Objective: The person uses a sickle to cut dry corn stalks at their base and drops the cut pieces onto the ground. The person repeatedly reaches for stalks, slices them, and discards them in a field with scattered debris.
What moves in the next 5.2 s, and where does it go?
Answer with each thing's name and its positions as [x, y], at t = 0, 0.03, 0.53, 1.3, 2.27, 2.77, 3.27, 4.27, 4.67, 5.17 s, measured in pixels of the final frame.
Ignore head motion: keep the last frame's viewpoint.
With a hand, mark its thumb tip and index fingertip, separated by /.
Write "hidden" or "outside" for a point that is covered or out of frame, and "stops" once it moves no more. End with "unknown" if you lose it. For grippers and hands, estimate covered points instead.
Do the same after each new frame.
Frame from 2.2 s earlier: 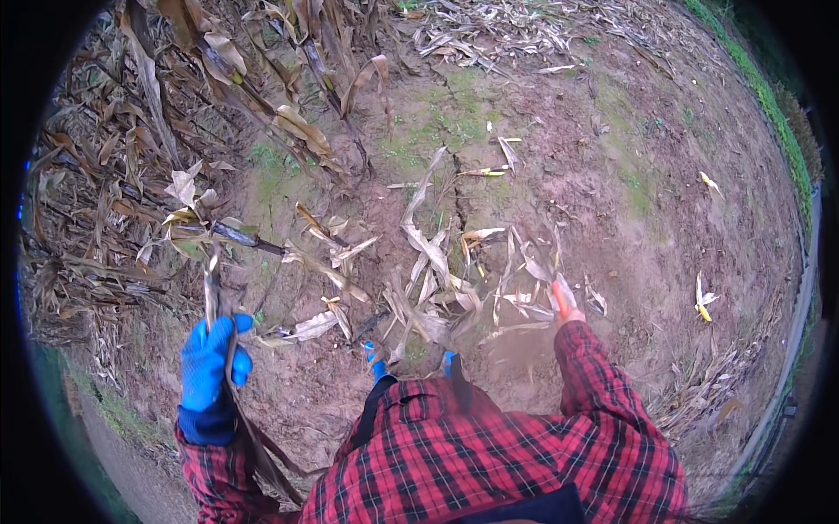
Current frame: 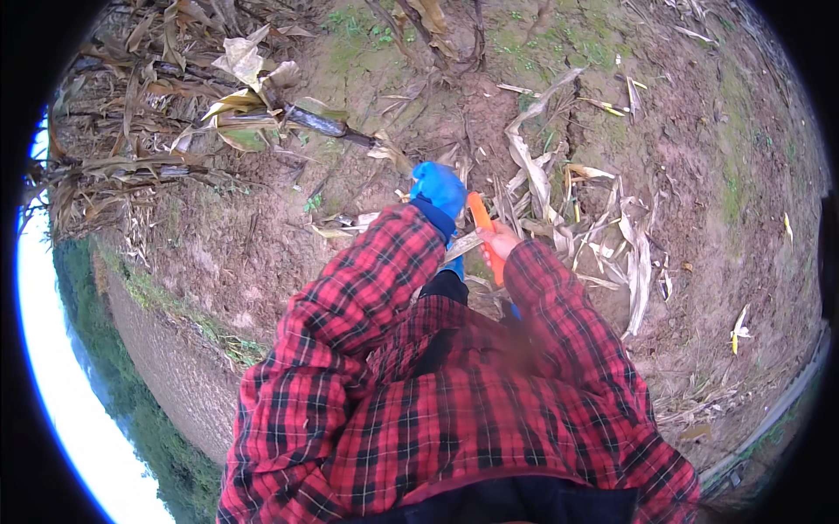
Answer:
sickle with orange handle: [475, 199] [472, 205] [575, 242] [361, 179] [468, 175] [358, 164] [587, 225] [578, 268] [499, 177] [478, 174]
dark corn stalk with pale leaves: [299, 117] [299, 117] [299, 117] [303, 137] [380, 241] [380, 250] [387, 296] hidden hidden hidden
left hand: [421, 193]/[420, 194] [429, 198]/[427, 198] [329, 246]/[321, 237] [300, 135]/[286, 140] [362, 243]/[352, 252] [333, 232]/[334, 245] [369, 301]/[359, 288] [420, 236]/[406, 228] [451, 170]/[435, 170] [440, 172]/[433, 167]
right hand: [480, 235]/[482, 238] [471, 236]/[473, 239] [581, 287]/[581, 288] [379, 202]/[380, 217] [496, 232]/[502, 240] [404, 191]/[414, 180] [602, 272]/[611, 269] [570, 302]/[567, 312] [499, 206]/[498, 215] [475, 196]/[476, 204]

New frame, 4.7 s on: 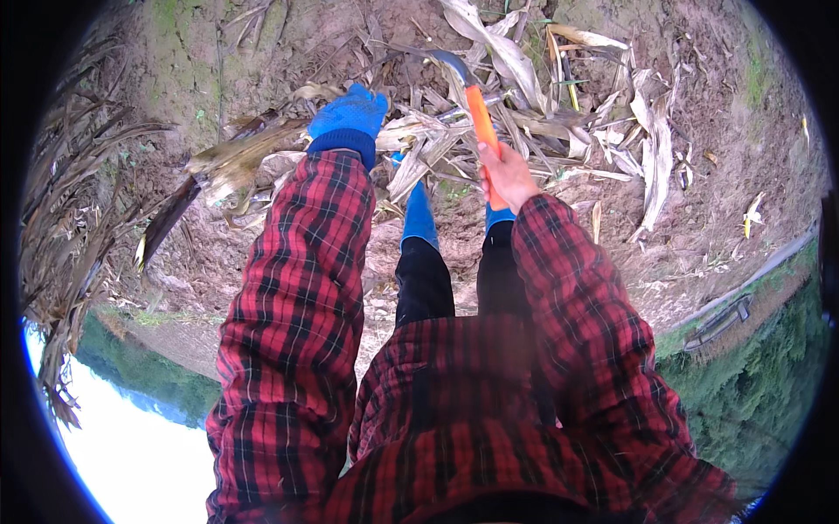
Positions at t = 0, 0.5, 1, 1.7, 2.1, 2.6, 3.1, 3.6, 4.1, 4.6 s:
sickle with orange handle: [472, 89] [432, 74] [602, 191] [277, 153] [595, 204] [357, 72] [324, 88] [674, 209] [644, 194] hidden
short dark corn stalk stub: [173, 210] [173, 210] [173, 210] [208, 198] [358, 258] hidden hidden hidden hidden hidden
short brown corn stalk base piece: hidden hidden hidden hidden [267, 123] [273, 105] [286, 106] [403, 235] [422, 14] [422, 14]
left hand: [381, 95]/[354, 95] [362, 100]/[348, 91] [417, 227]/[389, 183] [213, 219]/[194, 217] [354, 276]/[322, 256] [281, 118]/[265, 125] [280, 123]/[264, 123] [403, 264]/[385, 267] [339, 255]/[327, 225] [263, 263]/[257, 236]
right hand: [479, 145]/[478, 156] [434, 112]/[438, 124] [596, 244]/[592, 253] [304, 208]/[317, 223] [596, 277]/[595, 283] [383, 125]/[392, 136] [344, 116]/[356, 127] [651, 240]/[645, 251] [615, 250]/[609, 255] [695, 310]/[680, 294]

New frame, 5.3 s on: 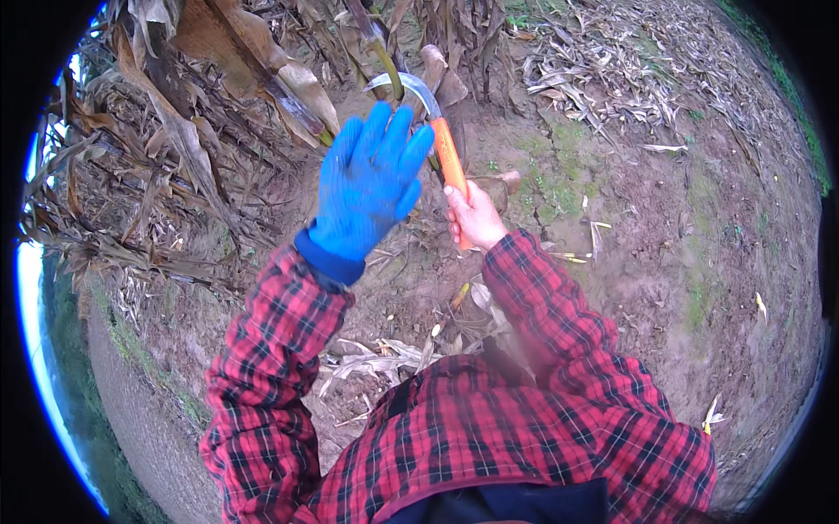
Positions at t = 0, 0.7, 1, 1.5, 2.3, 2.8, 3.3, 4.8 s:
sickle with orange handle: [438, 122] [432, 184] [560, 299] [536, 179] [614, 212] [486, 284] [496, 299] [600, 233]
slender corn stalk top with dry leaves: [374, 39] [311, 142] [264, 192] [454, 270] [486, 278] [485, 262] [514, 272] [482, 247]
left hand: [415, 179]/[426, 129] [320, 143]/[298, 140] [276, 185]/[260, 197] [458, 281]/[441, 274] [468, 302]/[462, 277] [474, 290]/[476, 300] [493, 303]/[495, 321] [473, 281]/[470, 300]
right hand: [447, 189]/[450, 196] [468, 256]/[472, 266] [591, 370]/[581, 360] [510, 255]/[519, 252] [586, 238]/[583, 246] [526, 317]/[529, 304] [520, 315]/[526, 309] [566, 273]/[565, 275]

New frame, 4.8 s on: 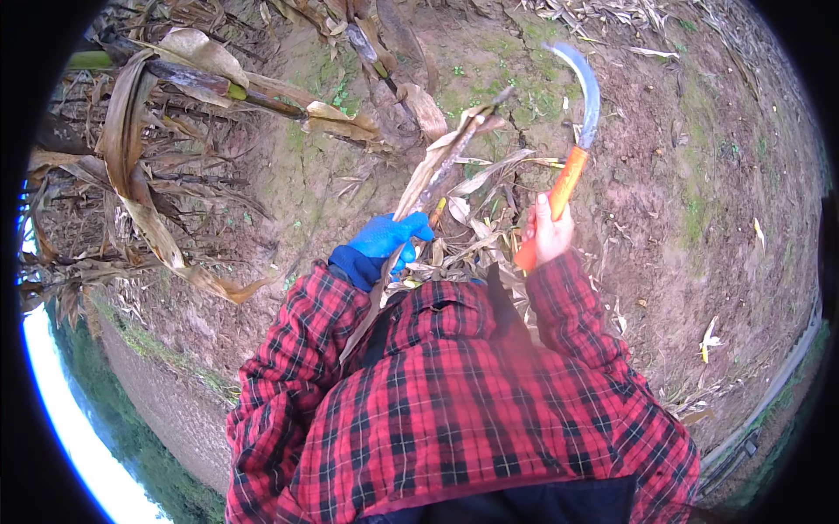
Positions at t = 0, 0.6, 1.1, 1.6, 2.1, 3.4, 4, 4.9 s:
sickle with orange handle: [579, 151] [478, 258] [541, 163] [448, 207] [454, 195] [374, 174] [585, 192] [498, 120]
slender corn stalk top with dry leaves: [433, 177] [468, 231] [318, 89] [342, 170] hidden hidden hidden hidden
thick green and purple corn stalk: [184, 75] [184, 75] [184, 75] [184, 75] [184, 75] [243, 147] [476, 232] [440, 244]
left hand: [425, 219]/[427, 239] [458, 280]/[459, 309] [319, 14]/[343, 3] [246, 108]/[268, 142] [253, 196]/[232, 167] [122, 185]/[118, 190] [443, 237]/[445, 232] [482, 269]/[473, 275]
right hand: [539, 199]/[539, 200] [506, 239]/[510, 240] [537, 219]/[527, 227] [467, 242]/[478, 232] [483, 244]/[482, 227] [437, 237]/[446, 252] [581, 240]/[580, 236] [509, 217]/[513, 209]

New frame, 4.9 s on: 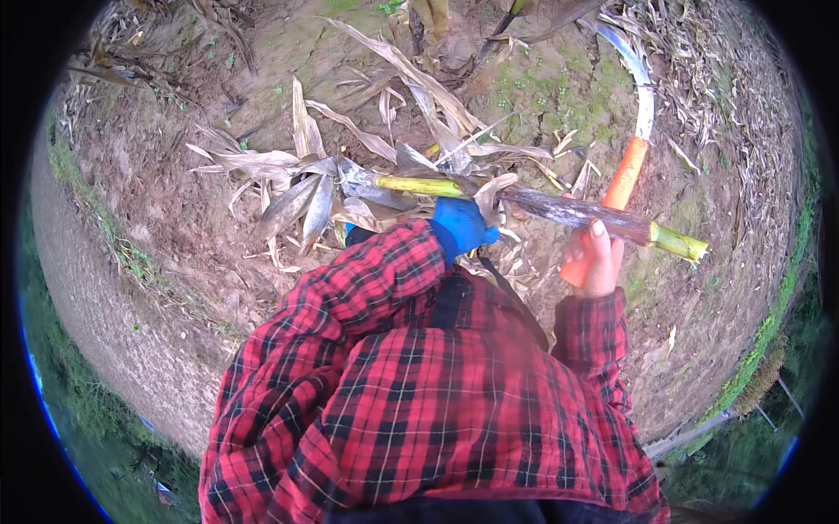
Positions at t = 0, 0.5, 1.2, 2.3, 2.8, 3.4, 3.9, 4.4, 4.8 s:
sickle with orange handle: [640, 140] [635, 167] [564, 199] [523, 178] [553, 224] [627, 124] [520, 216] [576, 176] [357, 62]
thick green and purple corn stalk: [478, 193] [498, 202] [499, 157] [564, 192] [577, 227] [524, 138] [489, 158] [521, 156] [525, 136]
left hand: [488, 237]/[472, 237] [429, 210]/[413, 191] [437, 215]/[427, 223] [473, 259]/[448, 267] [492, 284]/[448, 283] [458, 138]/[448, 121] [429, 159]/[405, 129] [482, 188]/[457, 194] [449, 165]/[428, 169]
right hand: [594, 219]/[588, 211] [602, 224]/[598, 218] [548, 261]/[555, 254] [550, 202]/[559, 197] [583, 219]/[589, 215] [599, 202]/[610, 192] [541, 247]/[546, 245] [561, 232]/[566, 234] [528, 160]/[550, 158]

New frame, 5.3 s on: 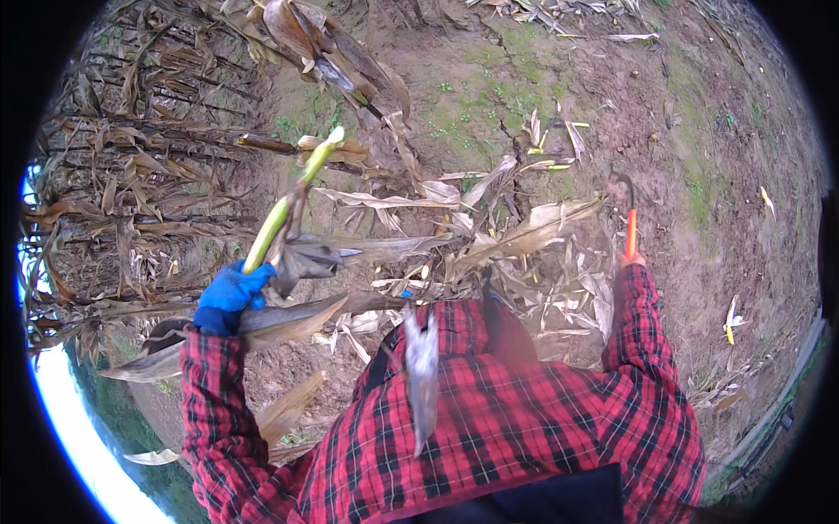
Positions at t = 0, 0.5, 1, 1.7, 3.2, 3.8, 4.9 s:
sickle with orange handle: [632, 212] [560, 101] [563, 106] [516, 225] [542, 92] [578, 73] [410, 271]
thick green and purple corn stalk: [275, 220] [470, 200] [478, 227] [475, 213] [448, 196] [450, 206] [402, 228]
left hand: [277, 265]/[272, 273] [451, 257]/[440, 247] [448, 297]/[444, 286] [434, 270]/[429, 263] [461, 238]/[444, 210] [340, 253]/[331, 236] [384, 258]/[397, 287]
right hand: [615, 251]/[622, 250] [532, 143]/[533, 152] [536, 151]/[541, 158] [548, 226]/[555, 223] [503, 171]/[497, 162] [561, 115]/[539, 132] [476, 249]/[481, 242]

